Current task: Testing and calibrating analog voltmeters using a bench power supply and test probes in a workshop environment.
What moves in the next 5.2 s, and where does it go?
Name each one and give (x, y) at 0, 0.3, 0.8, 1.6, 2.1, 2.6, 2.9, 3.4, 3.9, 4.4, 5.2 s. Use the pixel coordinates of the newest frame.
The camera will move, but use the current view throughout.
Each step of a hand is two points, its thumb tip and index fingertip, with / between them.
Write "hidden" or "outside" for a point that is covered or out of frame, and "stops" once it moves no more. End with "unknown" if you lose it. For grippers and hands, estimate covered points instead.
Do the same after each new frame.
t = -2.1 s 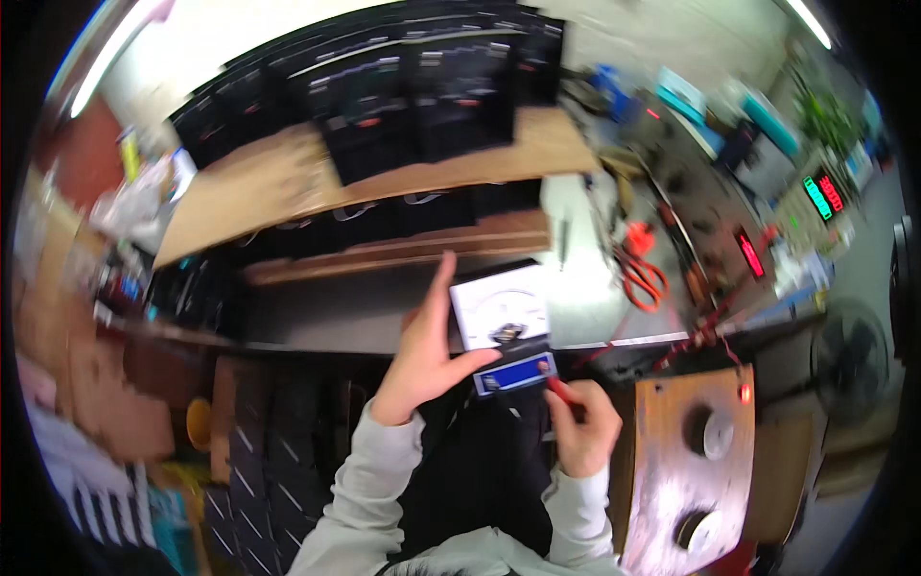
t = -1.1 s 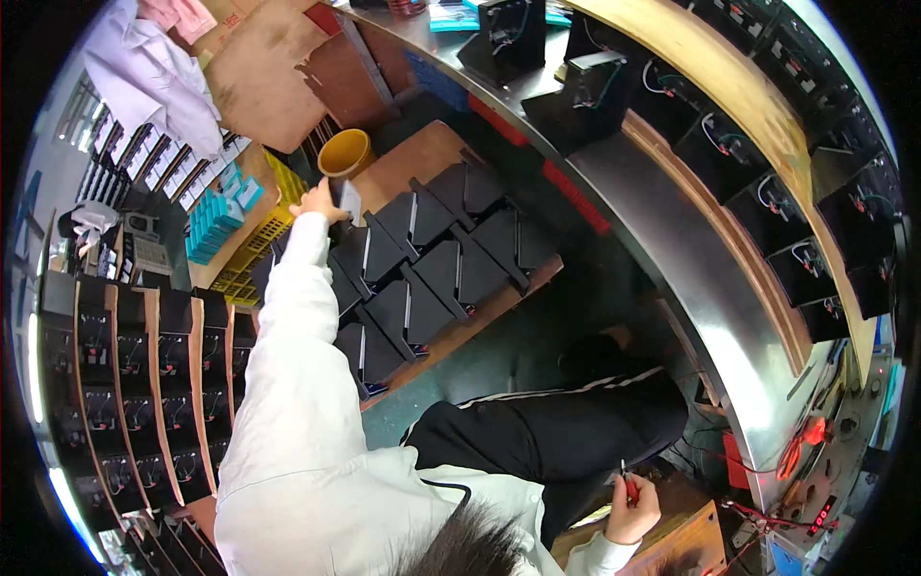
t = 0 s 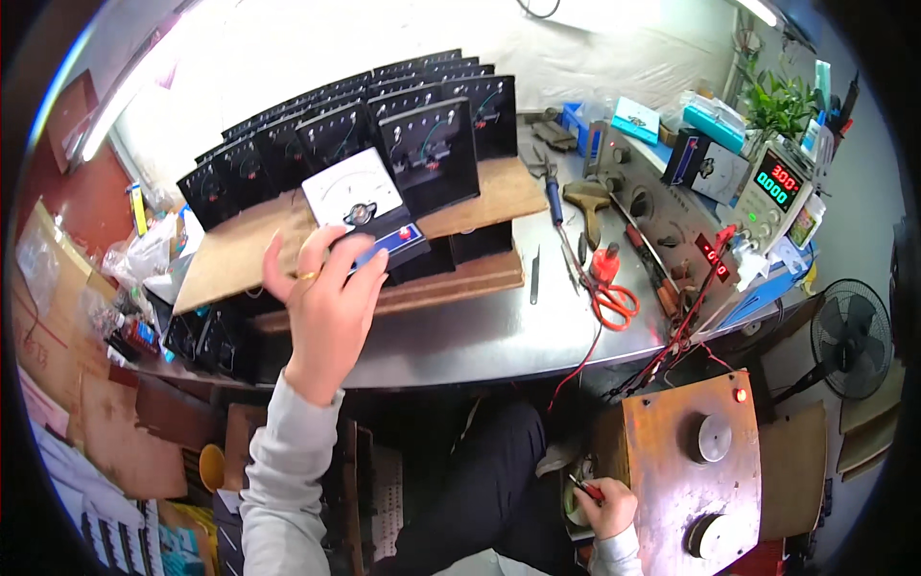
analog voltmeter with blue terminal panel: (366, 210) (369, 226) (473, 356) (468, 360) (467, 355) (492, 395) (712, 502) (731, 526) (729, 529) (728, 526) (485, 371)
red alligator clip lead: (593, 492) (549, 475) (510, 460) (525, 414) (521, 407) hidden hidden hidden hidden hidden hidden
black alligator clip lead: (578, 484) (535, 467) (490, 445) (467, 424) (467, 424) hidden hidden hidden hidden hidden hidden
left hand: (383, 275)/(382, 252) (363, 248)/(303, 176) (462, 382)/(430, 302) (459, 384)/(421, 299) (461, 380)/(424, 296) (489, 431)/(461, 361) (540, 496)/(558, 460) (538, 485)/(554, 464) (528, 488)/(523, 485) (531, 478)/(533, 479) (490, 406)/(430, 338)
right hand: (576, 491)/(589, 486) (536, 477)/(548, 468) (486, 457)/(499, 449) (518, 415)/(535, 414) (513, 413)/(526, 403) (473, 446)/(549, 382) (664, 512)/(729, 513) (700, 523)/(740, 549) (699, 523)/(742, 550) (697, 523)/(737, 544) (486, 425)/(537, 352)

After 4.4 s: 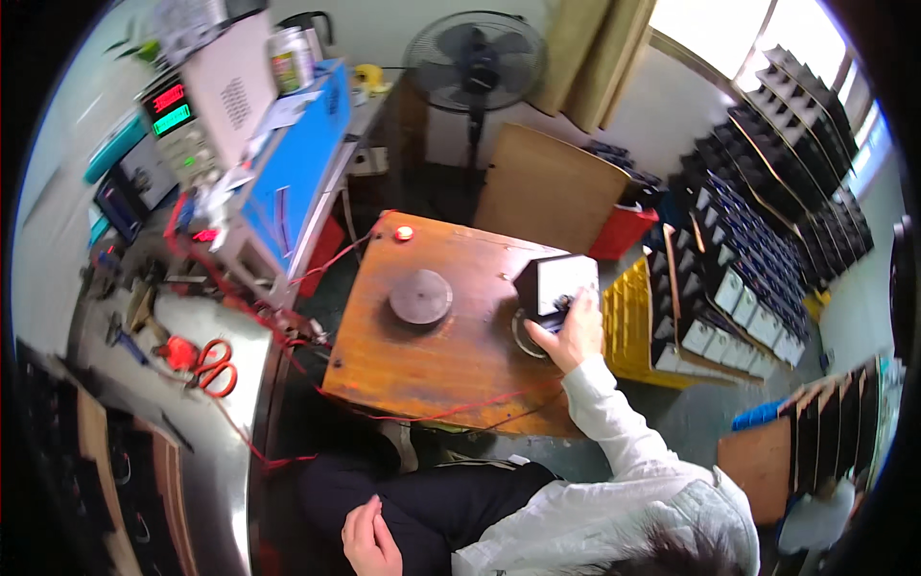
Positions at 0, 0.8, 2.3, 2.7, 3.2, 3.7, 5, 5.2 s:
analog voltmeter with blue terminal panel: (557, 292) (244, 527) (239, 540) (560, 295) (560, 289) (559, 290) (235, 531) (230, 535)
left hand: (375, 514)/(380, 506) (282, 534)/(209, 560) (245, 569)/(193, 543) (227, 565)/(250, 570) (221, 563)/(244, 569) (220, 565)/(244, 570) (265, 542)/(193, 547) (254, 545)/(181, 543)
right hand: (530, 326)/(586, 286) (304, 538)/(231, 479) (294, 559)/(235, 489) (530, 333)/(582, 286) (531, 321)/(594, 284) (534, 321)/(594, 285) (288, 543)/(221, 489) (293, 526)/(249, 489)

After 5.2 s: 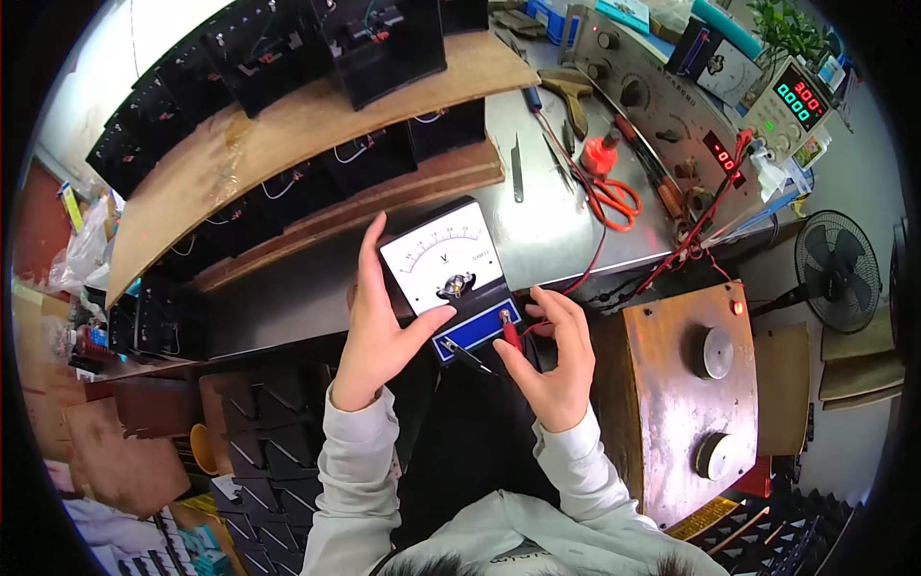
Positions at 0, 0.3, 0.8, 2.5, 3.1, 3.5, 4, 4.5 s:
analog voltmeter with blue terminal panel: (386, 46) (386, 46) (386, 46) hidden outside (410, 184) (433, 272) (458, 275)
red alligator clip lead: (511, 334) (516, 338) (517, 338) (563, 383) (518, 401) (592, 407) (551, 388) (496, 366)
black alligator clip lead: (465, 356) (465, 356) (465, 356) (536, 379) (492, 398) (573, 397) (525, 372) (463, 353)
left hand: (453, 309)/(384, 215) (450, 307)/(386, 215) (449, 310)/(385, 214) (226, 475)/(224, 459) (421, 35)/outside (383, 258)/(398, 230) (432, 311)/(342, 250) (446, 311)/(393, 212)
right hand: (502, 344)/(535, 286) (503, 351)/(530, 320) (505, 349)/(526, 332) (540, 386)/(547, 376) (493, 401)/(498, 389) (570, 405)/(580, 397) (517, 382)/(531, 371) (468, 371)/(489, 344)

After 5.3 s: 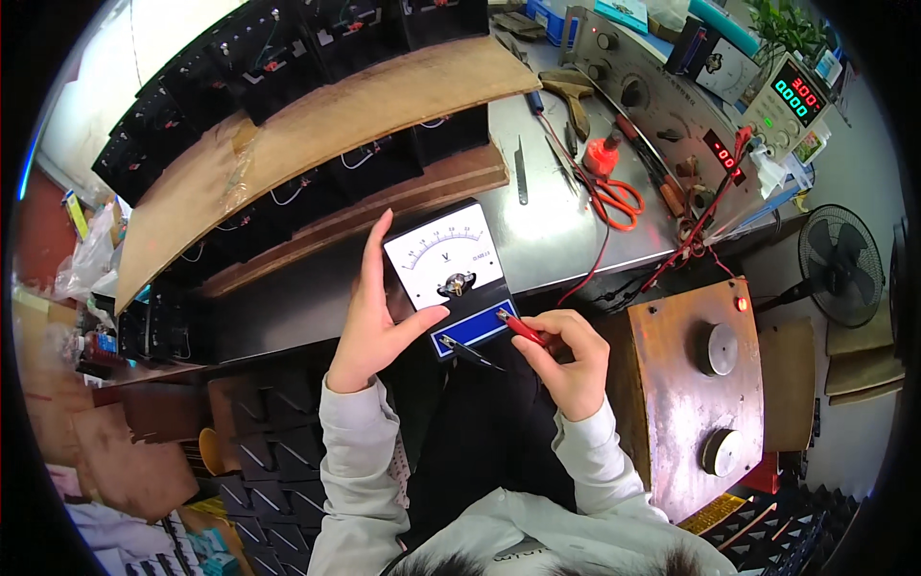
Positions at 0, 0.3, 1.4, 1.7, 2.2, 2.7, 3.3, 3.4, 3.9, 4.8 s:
analog voltmeter with blue terminal panel: (452, 276) (460, 283) (713, 404) (736, 445) (738, 443) (738, 438) (748, 445) (742, 426) (460, 291) (455, 283)
red alligator clip lead: (524, 330) hidden hidden hidden hidden hidden hidden hidden (506, 350) (522, 342)
left hand: (447, 311)/(392, 212) (456, 322)/(404, 221) (555, 414)/(564, 395) (570, 409)/(567, 412) (542, 432)/(554, 417) (530, 437)/(539, 406) (524, 429)/(536, 389) (532, 427)/(543, 390) (452, 326)/(404, 233) (451, 318)/(397, 222)
right hand: (518, 341)/(528, 322) (469, 353)/(525, 272) (666, 424)/(728, 420) (708, 445)/(747, 469) (710, 439)/(747, 464) (709, 440)/(748, 462) (716, 443)/(755, 455) (708, 430)/(755, 439) (478, 348)/(532, 277) (514, 350)/(530, 338)

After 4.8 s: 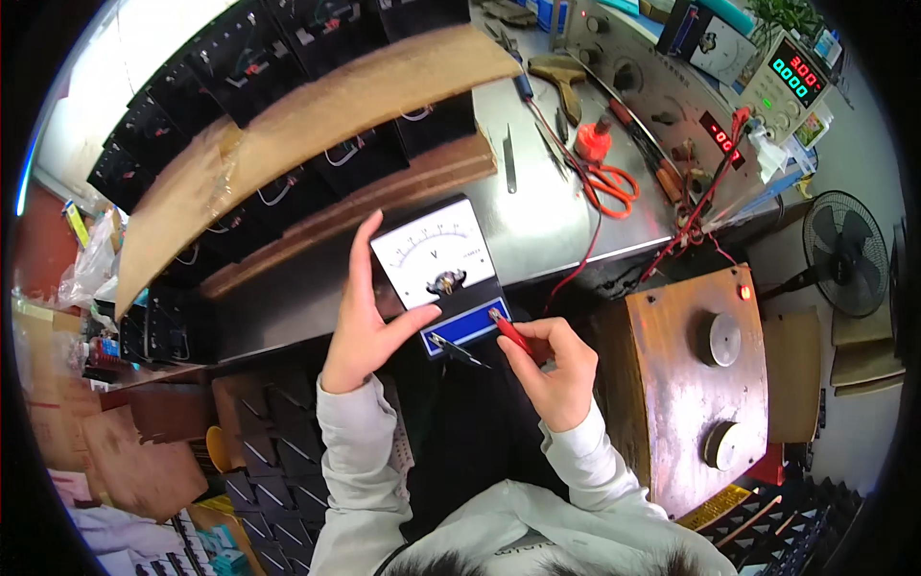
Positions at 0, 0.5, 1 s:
analog voltmeter with blue terminal panel: (440, 275) (454, 278) (210, 448)
red alligator clip lead: (512, 334) (572, 334) (533, 388)
black alligator clip lead: (455, 351) (476, 352) (516, 379)
left hand: (437, 311)/(380, 215) (450, 310)/(392, 237) (229, 453)/(198, 479)
right hand: (504, 342)/(521, 329) (561, 337)/(573, 335) (509, 395)/(518, 387)

